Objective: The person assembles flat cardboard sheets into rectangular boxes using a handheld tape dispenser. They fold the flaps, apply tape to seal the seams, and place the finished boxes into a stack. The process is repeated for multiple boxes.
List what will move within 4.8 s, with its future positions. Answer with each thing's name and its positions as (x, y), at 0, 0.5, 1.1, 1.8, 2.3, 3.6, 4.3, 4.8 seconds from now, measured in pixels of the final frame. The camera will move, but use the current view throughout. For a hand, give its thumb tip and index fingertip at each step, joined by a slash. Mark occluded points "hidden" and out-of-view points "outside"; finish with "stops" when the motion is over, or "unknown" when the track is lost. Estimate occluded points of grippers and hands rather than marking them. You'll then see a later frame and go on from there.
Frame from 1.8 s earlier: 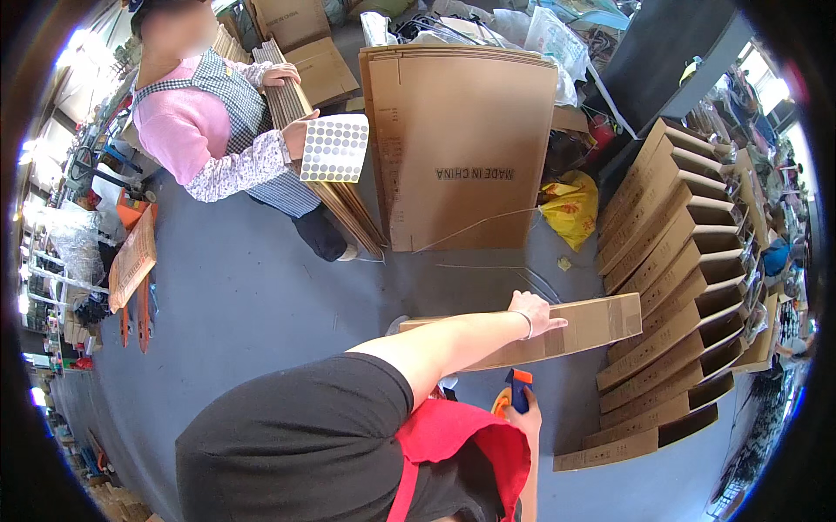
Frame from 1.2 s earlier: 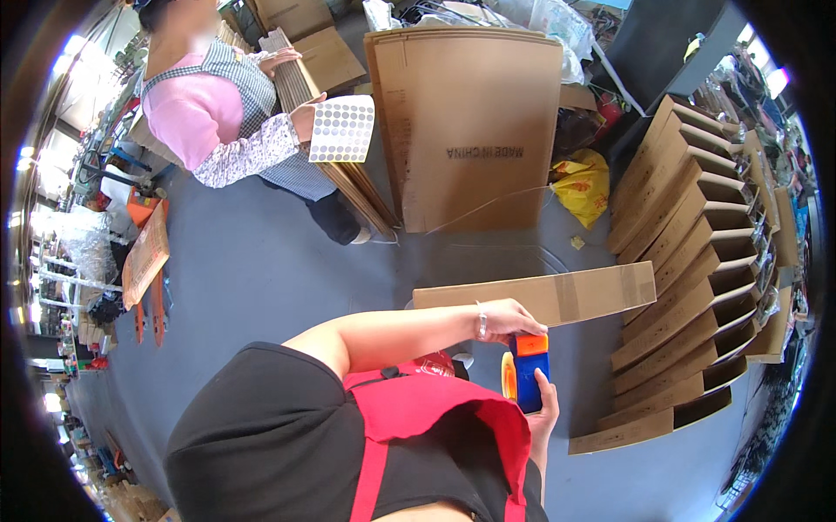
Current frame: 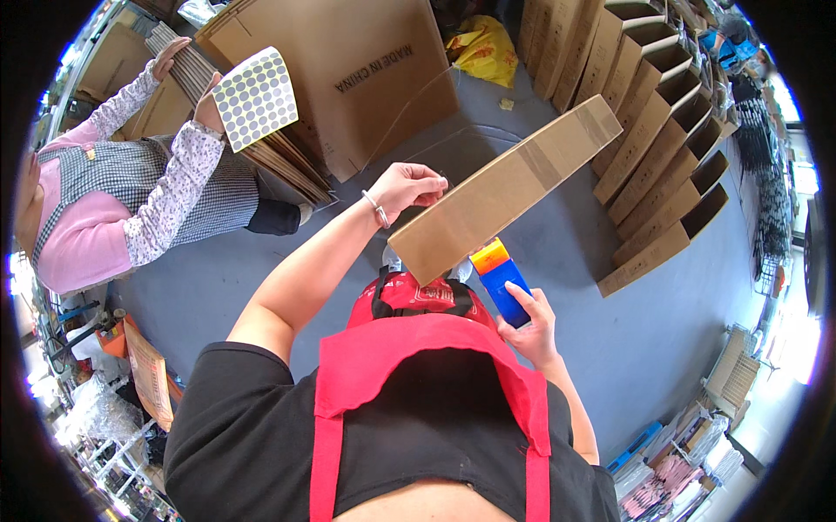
blue and orange tape dispenser: (503, 281) (491, 263) (510, 284) (509, 277) (694, 247) (679, 162) (668, 124) (648, 75)
narrow assembled cardboard box: (506, 189) (506, 181) (525, 174) (538, 185) (548, 176) (552, 174) stops
left hand: (441, 175)/(444, 184) (447, 190)/(440, 181) (450, 250)/(464, 193) (470, 256)/(480, 198) (463, 246)/(458, 184) (458, 237)/(456, 178) (464, 238)/(460, 179) (465, 237)/(463, 179)
right hand: (501, 317)/(509, 283) (492, 299)/(495, 265) (509, 318)/(511, 285) (501, 287)/(505, 262) (692, 247)/(703, 249) (682, 156)/(689, 151) (661, 113)/(669, 101) (647, 73)/(652, 58)

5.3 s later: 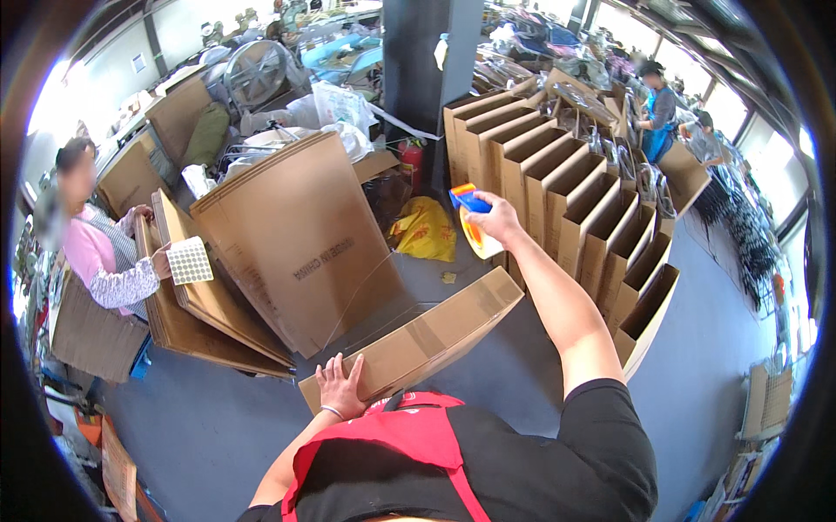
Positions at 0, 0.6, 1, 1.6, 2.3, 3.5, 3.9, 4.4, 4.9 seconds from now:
blue and orange tape dispenser: (475, 217) (454, 189) (446, 245) (446, 303) (360, 292) (419, 340) (373, 386) (351, 372) (354, 371)
narrow assembled cardboard box: (421, 339) (414, 340) (417, 340) (409, 346) (411, 346) (401, 351) (401, 351) (401, 351) (389, 367)
left hand: (369, 401)/(359, 355) (375, 395)/(362, 351) (374, 397)/(361, 353) (374, 397)/(365, 351) (383, 396)/(370, 348) (354, 356)/(362, 359) (338, 384)/(347, 384) (301, 396)/(305, 395) (326, 393)/(331, 394)
right hand: (467, 217)/(475, 193) (438, 190)/(443, 171) (444, 243)/(446, 221) (452, 319)/(449, 288) (378, 320)/(375, 272) (442, 361)/(427, 327) (412, 400)/(375, 382) (384, 378)/(344, 371) (385, 372)/(350, 369)

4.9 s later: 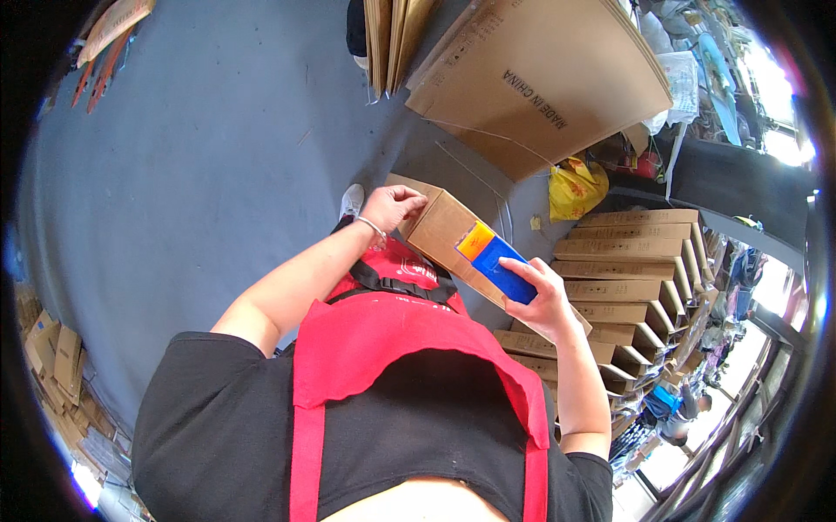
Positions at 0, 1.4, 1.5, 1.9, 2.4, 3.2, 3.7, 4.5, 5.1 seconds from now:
blue and orange tape dispenser: (498, 261) (572, 341) (578, 356) (581, 375) (578, 367) (568, 355) (566, 365) (566, 337) (529, 513)
narrow assembled cardboard box: (477, 251) (506, 279) (521, 292) (537, 299) (537, 299) (549, 311) (558, 318) (515, 318) (497, 426)
left hand: (424, 198)/(422, 200) (498, 220)/(491, 185) (532, 274)/(540, 247) (576, 349)/(572, 354) (564, 337)/(561, 338) (547, 347)/(555, 346) (548, 359)/(554, 354) (474, 169)/(465, 151) (417, 260)/(417, 253)
right hand: (510, 300)/(503, 261) (570, 366)/(584, 332) (572, 380)/(587, 349) (572, 396)/(589, 375) (571, 385)/(584, 368) (565, 373)/(573, 356) (548, 368)/(548, 361) (563, 351)/(549, 342) (506, 520)/(520, 509)

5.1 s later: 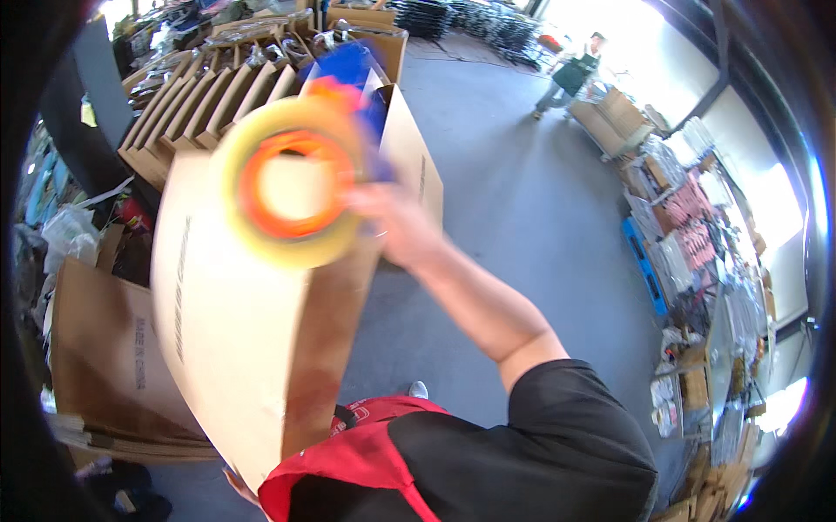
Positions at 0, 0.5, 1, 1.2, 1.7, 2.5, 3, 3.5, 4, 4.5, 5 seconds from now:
blue and orange tape dispenser: (311, 163) (523, 209) (476, 225) (495, 256) (479, 229) (345, 250) (233, 250) (165, 248) (139, 263) (124, 290) (109, 321)
narrow assembled cardboard box: (261, 307) (435, 158) (449, 187) (443, 207) (444, 148) (326, 249) stops
left hand: (228, 436)/(240, 423) (438, 346)/(414, 303) (378, 200)/(357, 194) (406, 235)/(391, 250) (415, 172)/(408, 179) (212, 314)/(218, 317) (89, 340)/(80, 341) (79, 447)/(82, 459) (96, 426)/(114, 442) (92, 424)/(102, 446) (97, 460)/(95, 465)
right hand: (339, 196)/(333, 171) (536, 217)/(528, 219) (490, 230)/(485, 232) (507, 260)/(501, 260) (491, 234)/(483, 235) (349, 251)/(352, 249) (233, 255)/(235, 254) (163, 251)/(167, 249) (154, 270)/(157, 263) (138, 296)/(140, 285) (107, 326)/(101, 303)

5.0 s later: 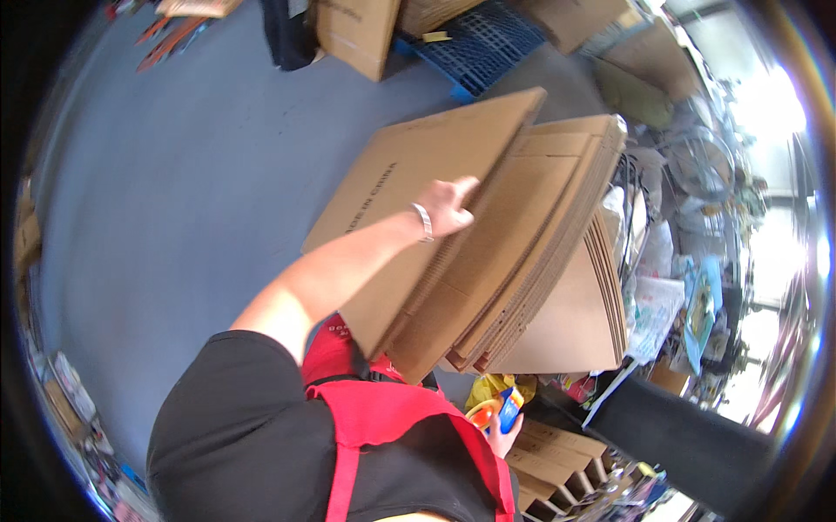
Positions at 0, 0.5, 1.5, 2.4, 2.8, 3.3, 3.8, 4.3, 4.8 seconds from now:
blue and orange tape dispenser: (498, 411) (517, 358) (434, 208) (447, 253) (429, 257) (377, 246) (381, 281) (396, 420) (468, 468)
bundle of flat cardboard sheets: (509, 248) (509, 248) (404, 155) (421, 159) (435, 144) (434, 123) (400, 142) (319, 322) (381, 401)
single flat cardboard sheet: (411, 215) (340, 163) (371, 131) (409, 145) hidden hidden hidden hidden hidden
left hand: (465, 214)/(473, 184) (353, 137)/(372, 104) (381, 139)/(393, 136) (413, 166)/(410, 135) (432, 106)/(485, 134) (437, 67)/(464, 118) (401, 74)/(439, 125) (299, 215)/(342, 243) (345, 314)/(382, 335)
right hand: (494, 415)/(520, 413) (524, 357)/(529, 346) (370, 174)/(409, 186) (363, 200)/(424, 223) (343, 201)/(401, 238) (305, 164)/(363, 209) (297, 229)/(348, 251) (290, 416)/(348, 410) (388, 493)/(429, 473)

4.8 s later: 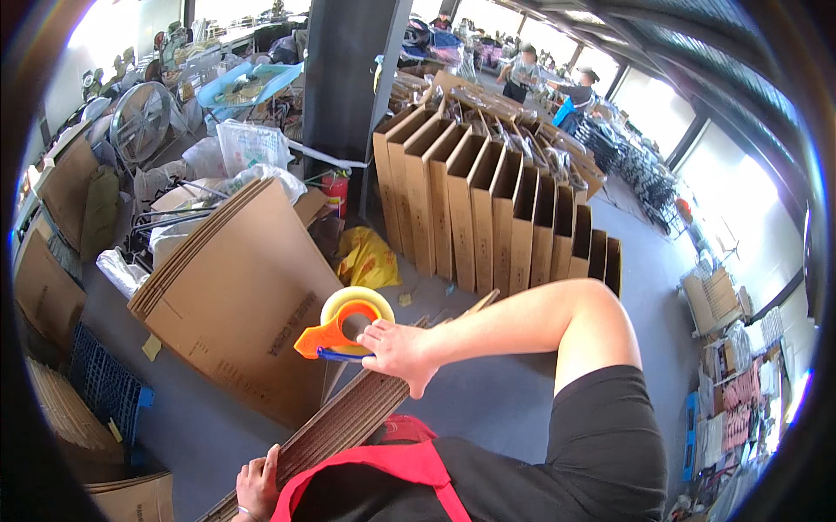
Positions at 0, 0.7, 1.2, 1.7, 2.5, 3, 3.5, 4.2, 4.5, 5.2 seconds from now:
blue and orange tape dispenser: (346, 328) (362, 233) (338, 159) (418, 241) (429, 219) (436, 206) (351, 189) (408, 158) (417, 187) (420, 207)
bundle of flat cardboard sheets: (346, 418) (369, 305) (335, 286) (299, 282) (268, 281) (297, 309) (370, 347) (326, 335) (317, 341) (326, 344)
stack of flat cardboard sheets: (242, 300) (242, 300) (242, 300) (242, 300) (205, 255) (259, 289) (324, 344) (292, 319) (294, 319) (297, 324)
left hand: (272, 476)/(267, 446) (322, 368)/(310, 332) (290, 344)/(261, 288) (224, 286)/(203, 244) (194, 240)/(177, 244) (239, 261)/(217, 268) (309, 314)/(287, 326) (270, 288)/(248, 297) (270, 282)/(246, 295) (287, 280)/(269, 294)
right hand: (416, 389)/(370, 362) (417, 273)/(381, 256) (343, 183)/(340, 179) (421, 260)/(419, 257) (487, 359)/(491, 359) (448, 210)/(449, 210) (366, 200)/(360, 200) (408, 167)/(411, 161) (403, 193)/(404, 189) (414, 201)/(410, 199)

